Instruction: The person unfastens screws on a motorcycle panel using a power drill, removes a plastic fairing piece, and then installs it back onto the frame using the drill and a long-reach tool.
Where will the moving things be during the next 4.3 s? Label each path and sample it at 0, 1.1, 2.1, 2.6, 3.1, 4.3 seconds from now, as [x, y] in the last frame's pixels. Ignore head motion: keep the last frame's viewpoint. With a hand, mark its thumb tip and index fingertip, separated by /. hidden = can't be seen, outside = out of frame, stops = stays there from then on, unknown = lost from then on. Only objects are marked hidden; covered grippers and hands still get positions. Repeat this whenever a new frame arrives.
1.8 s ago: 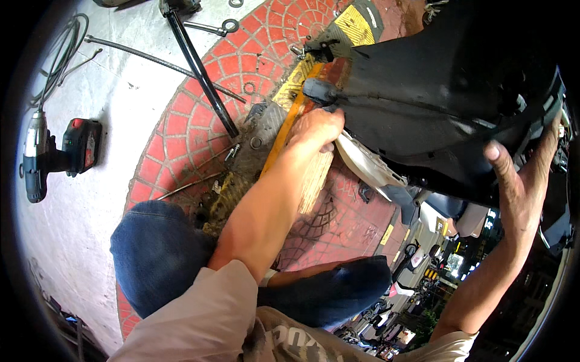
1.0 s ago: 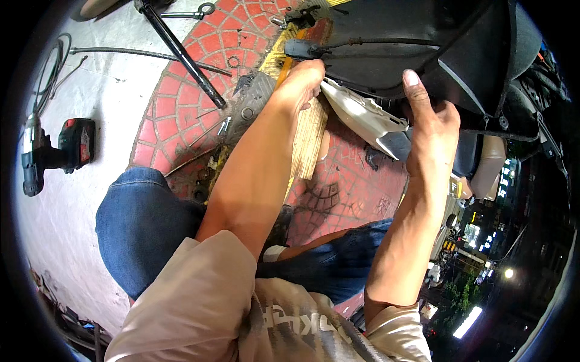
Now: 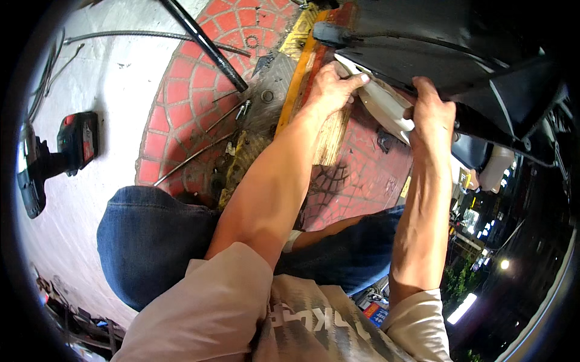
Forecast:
white plastic side fairing: [382, 104] [394, 112] [394, 111] [393, 112] [386, 100] [418, 120]
left hand: [367, 80]/[358, 76] [361, 64]/[347, 67] [362, 64]/[345, 63] [362, 65]/[350, 72] [367, 74]/[352, 84] [375, 89]/[360, 87]
right hand: [417, 76]/[413, 77] [438, 85]/[428, 111] [440, 86]/[434, 94] [442, 88]/[435, 105] [413, 124]/[413, 132] [269, 19]/[276, 17]

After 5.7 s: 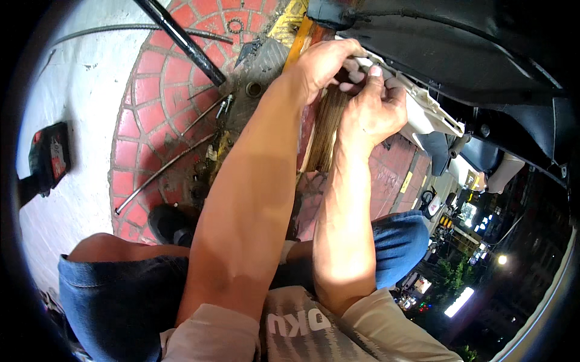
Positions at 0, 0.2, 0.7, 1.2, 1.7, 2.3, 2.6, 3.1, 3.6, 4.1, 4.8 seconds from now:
white plastic side fairing: [415, 107] [418, 106] [412, 109] [414, 111] [389, 92] [402, 97] [406, 99] [404, 99] [401, 92] [401, 94] [419, 108]
small dark screw: hidden hidden hidden hidden hidden hidden hidden [381, 74] [379, 62] [382, 67] [382, 66]
left hand: [367, 46]/[363, 64] [367, 52]/[360, 68] [365, 56]/[355, 65] [368, 64]/[365, 72] [367, 64]/[360, 67] [361, 64]/[364, 67] [365, 60]/[366, 66] [362, 56]/[362, 65] [361, 56]/[357, 63] [363, 62]/[349, 58] [286, 119]/[280, 100]
right hand: [379, 71]/[370, 75] [377, 69]/[370, 74] [373, 73]/[362, 78] [376, 72]/[368, 85] [437, 89]/[440, 94] [444, 79]/[462, 124] [444, 76]/[454, 111] [444, 76]/[457, 112] [456, 86]/[457, 110] [447, 81]/[458, 112] [450, 81]/[460, 105]

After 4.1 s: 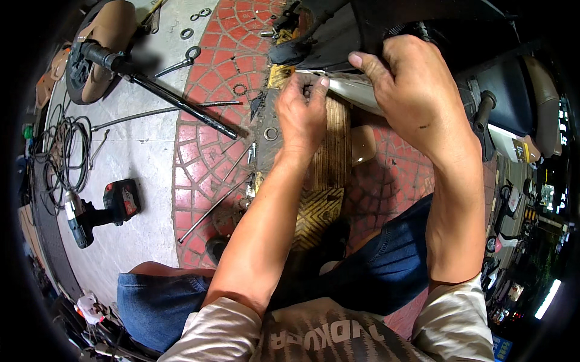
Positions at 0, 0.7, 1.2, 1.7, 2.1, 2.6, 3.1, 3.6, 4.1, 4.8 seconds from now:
blue cordless drill with long bit: [96, 215] [96, 215] [98, 220] [120, 211] [229, 230] [254, 211] [280, 196] [285, 191] [286, 189] [285, 185]
white plastic side fairing: [353, 91] [356, 95] [348, 89] [357, 97] [359, 99] [358, 101] [362, 105] [361, 104] stops
left hand: [324, 81]/[315, 83] [290, 152]/[283, 138] [109, 219]/[105, 216] [144, 207]/[135, 190] [237, 247]/[235, 207] [280, 221]/[274, 183] [267, 205]/[267, 179] [268, 199]/[268, 173] [268, 198]/[270, 171] [263, 192]/[264, 171]
right hand: [353, 55]/[398, 74] [365, 52]/[401, 66] [364, 54]/[389, 63] [368, 57]/[387, 72] [371, 60]/[383, 73] [364, 52]/[384, 67] [368, 56]/[393, 75] [369, 55]/[392, 74] [367, 54]/[392, 74] [366, 51]/[386, 68]

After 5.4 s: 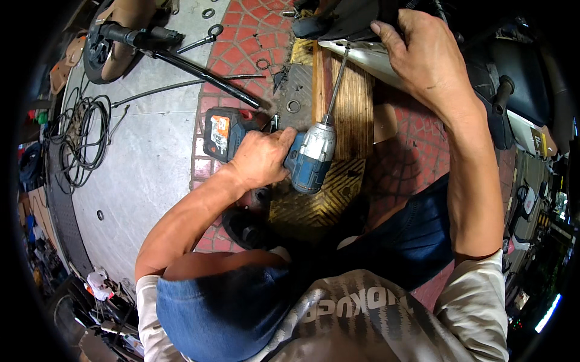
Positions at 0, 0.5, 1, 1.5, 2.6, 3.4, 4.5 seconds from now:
left hand: [284, 164]/[288, 138] [284, 161]/[288, 135] [285, 161]/[289, 134] [283, 160]/[288, 135] [284, 153]/[288, 131] [288, 154]/[292, 130] [288, 150]/[294, 129]

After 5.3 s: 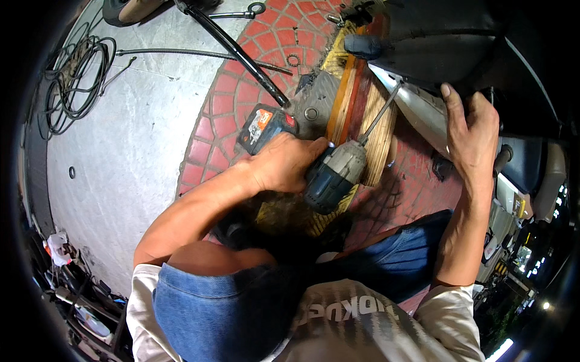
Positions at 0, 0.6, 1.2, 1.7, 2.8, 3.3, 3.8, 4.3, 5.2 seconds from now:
blue cordless drill with long bit: [326, 170] [215, 198] hidden hidden hidden hidden outside outside outside
white plastic side fairing: [422, 110] [410, 105] hidden hidden hidden hidden hidden hidden hidden
left hand: [303, 178]/[324, 147] [217, 215]/[209, 168] unknown
right hand: [446, 88]/[465, 116] [438, 103]/[455, 129] [423, 162]/[420, 116] unknown

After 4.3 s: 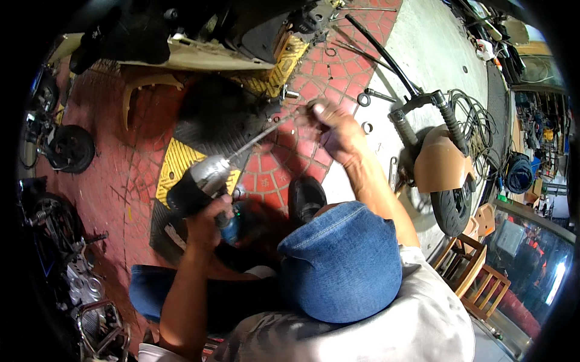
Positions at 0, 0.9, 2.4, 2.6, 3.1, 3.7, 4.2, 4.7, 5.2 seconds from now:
blue cordless drill with long bit: [204, 187] [208, 179] [212, 165] [212, 167] [216, 165] [217, 162] [217, 161] [215, 167] [202, 175]
small dark screw: [304, 109] [296, 104] [273, 60] [262, 60] [266, 60] [267, 60] [267, 57] [255, 61] [239, 65]
left hand: [223, 198]/[224, 199] [227, 188]/[223, 177] [231, 168]/[230, 172] [230, 168]/[231, 172] [234, 166]/[237, 171] [234, 165]/[238, 169] [235, 164]/[237, 166] [233, 161]/[231, 158] [216, 170]/[217, 173]
right hand: [320, 106]/[310, 105] [308, 95]/[300, 99] [276, 68]/[286, 52] [266, 61]/[282, 58] [271, 58]/[276, 55] [276, 58]/[277, 52] [276, 60]/[274, 54] [282, 61]/[277, 56] [242, 74]/[265, 54]

